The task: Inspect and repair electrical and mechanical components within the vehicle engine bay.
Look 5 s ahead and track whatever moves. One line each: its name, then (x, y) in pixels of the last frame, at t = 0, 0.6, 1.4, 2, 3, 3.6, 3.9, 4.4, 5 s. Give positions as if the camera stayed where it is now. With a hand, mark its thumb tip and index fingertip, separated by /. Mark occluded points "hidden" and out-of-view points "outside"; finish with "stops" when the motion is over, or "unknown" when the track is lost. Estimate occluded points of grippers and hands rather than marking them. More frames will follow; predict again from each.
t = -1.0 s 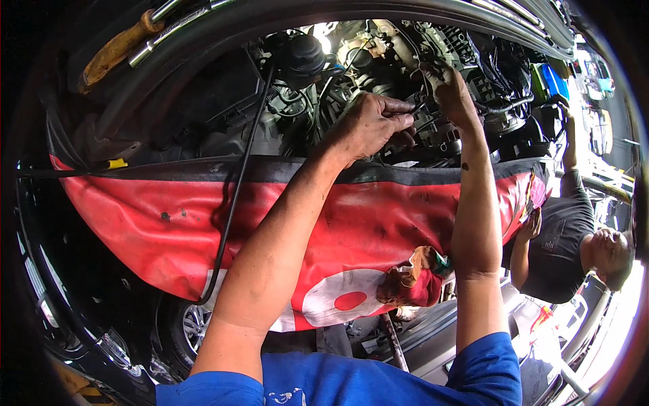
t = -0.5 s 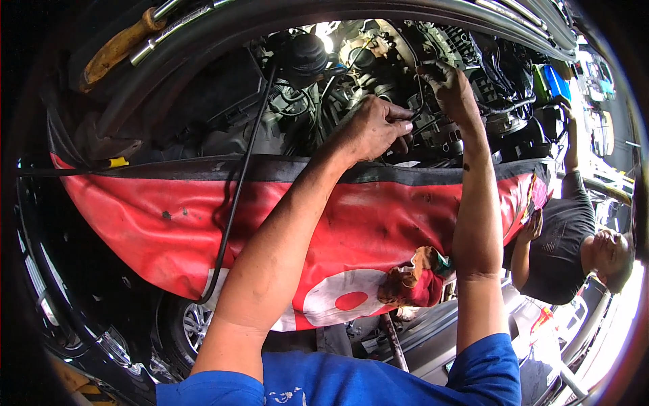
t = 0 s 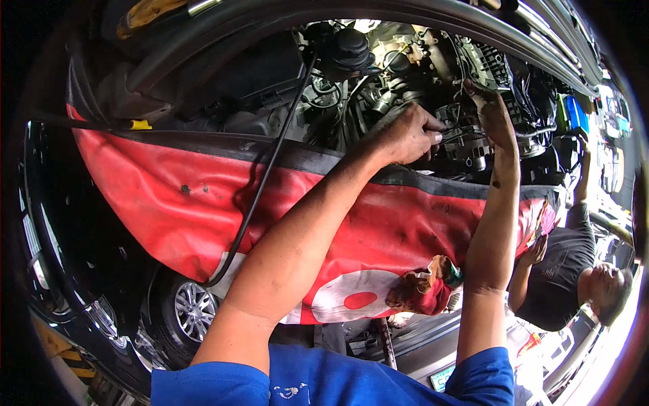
left hand: (440, 140)/(443, 132) (439, 138)/(441, 129) (424, 127)/(415, 126) (403, 113)/(402, 110) (384, 104)/(386, 101) (406, 93)/(423, 77) (424, 87)/(427, 75) (428, 96)/(440, 82) (436, 77)/(442, 63)
right hand: (468, 86)/(459, 84) (464, 88)/(458, 88) (462, 90)/(458, 94) (460, 91)/(463, 99) (478, 88)/(466, 89) (467, 99)/(466, 98) stops

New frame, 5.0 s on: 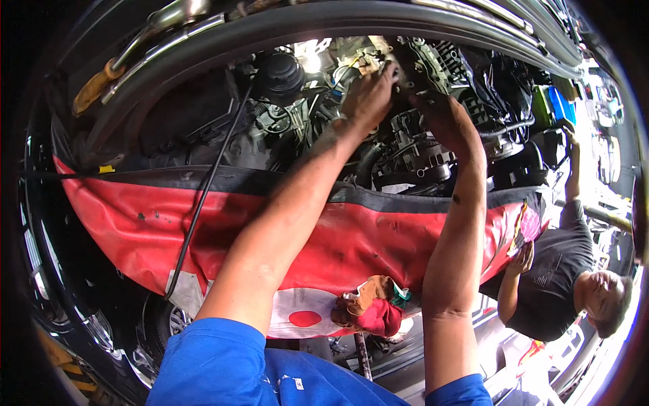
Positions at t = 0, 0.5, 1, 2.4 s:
left hand: (385, 87)/(390, 71) (392, 92)/(385, 87) (397, 78)/(389, 80) (386, 92)/(376, 92)

